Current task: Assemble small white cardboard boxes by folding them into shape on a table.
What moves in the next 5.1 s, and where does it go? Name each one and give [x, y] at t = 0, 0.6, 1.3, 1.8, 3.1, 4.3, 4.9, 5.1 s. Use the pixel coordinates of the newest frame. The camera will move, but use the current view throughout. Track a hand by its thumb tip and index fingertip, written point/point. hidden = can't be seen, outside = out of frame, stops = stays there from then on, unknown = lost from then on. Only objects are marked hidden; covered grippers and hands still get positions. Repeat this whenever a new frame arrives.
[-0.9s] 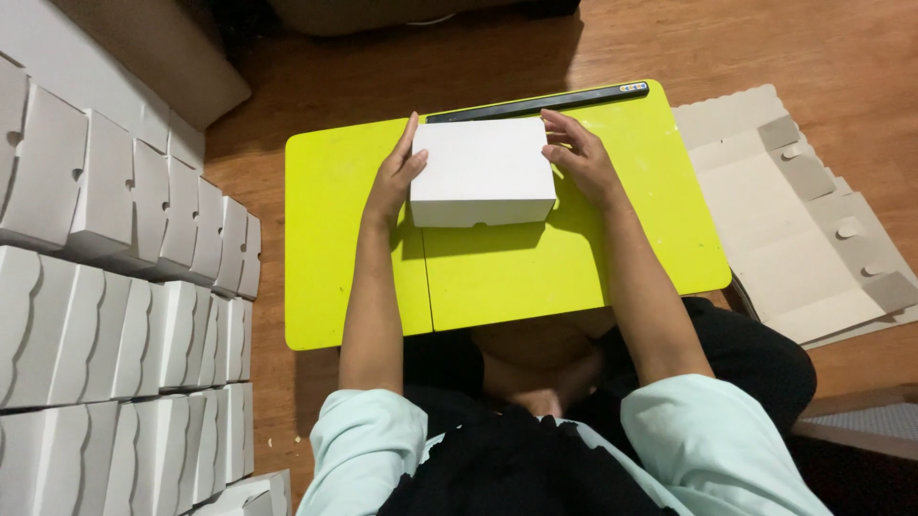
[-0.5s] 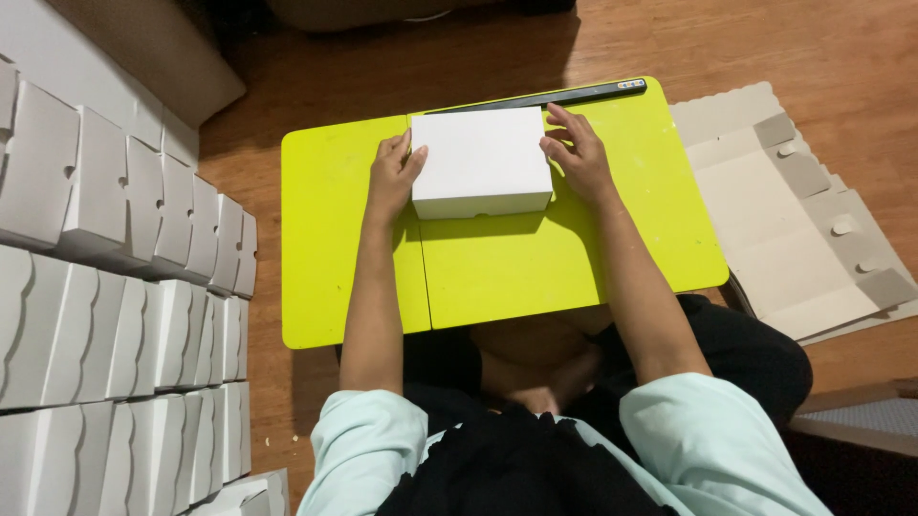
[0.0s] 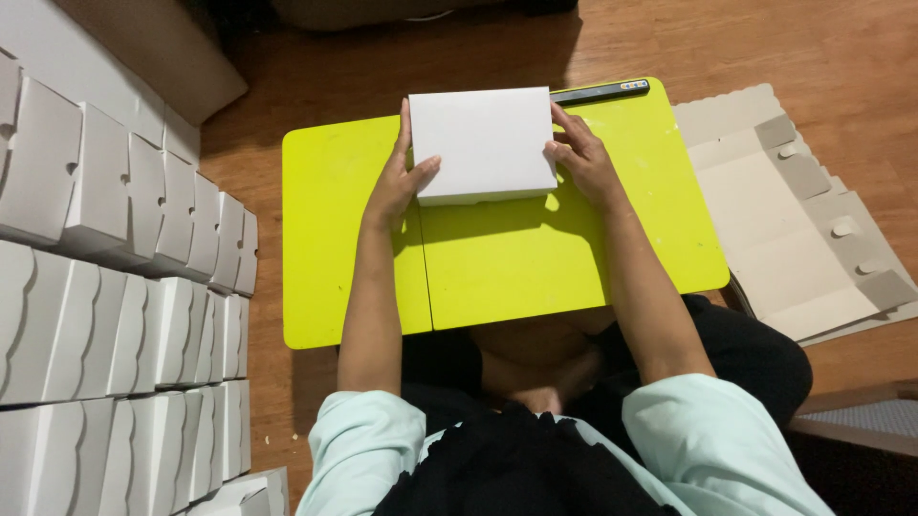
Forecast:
small white cardboard box: [483, 145] [485, 126] [489, 104] [492, 106] [480, 120] [487, 142] stops
left hand: [445, 151]/[409, 97] [443, 149]/[404, 102] [453, 155]/[414, 103] [453, 157]/[414, 101] [423, 136]/[416, 117] [420, 132]/[445, 143] [419, 131]/[438, 142] [422, 134]/[436, 132]
right hand: [548, 139]/[551, 102] [540, 150]/[557, 94] [544, 148]/[563, 91] [546, 153]/[562, 89] [536, 162]/[553, 95] [553, 136]/[557, 93] stops

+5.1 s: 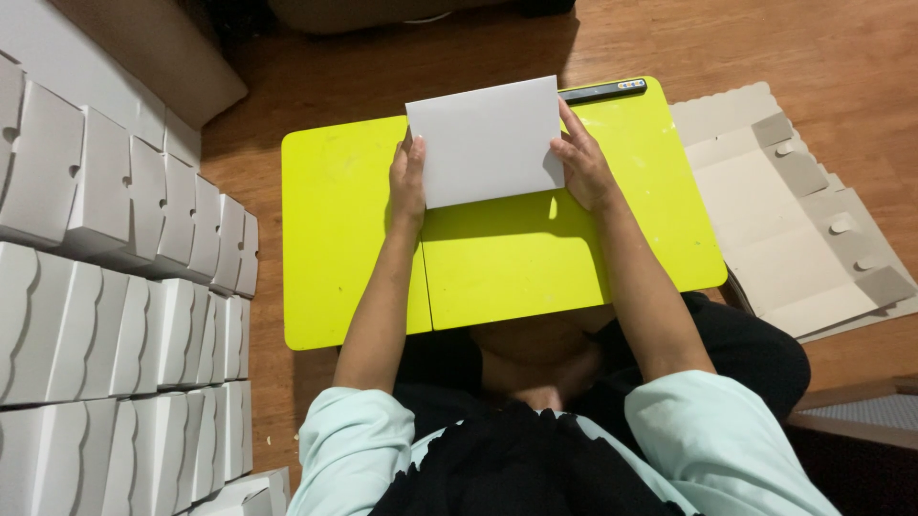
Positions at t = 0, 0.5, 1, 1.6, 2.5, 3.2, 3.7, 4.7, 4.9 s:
small white cardboard box: [486, 143] [488, 146] [492, 143] [507, 135] [494, 114] [495, 127] stops
left hand: [421, 136]/[435, 133] [438, 142]/[434, 122] [427, 142]/[435, 131] [452, 155]/[423, 112] [448, 154]/[421, 118] [448, 150]/[426, 127] [426, 145]/[438, 145] [439, 149]/[408, 104] [453, 167]/[409, 107]

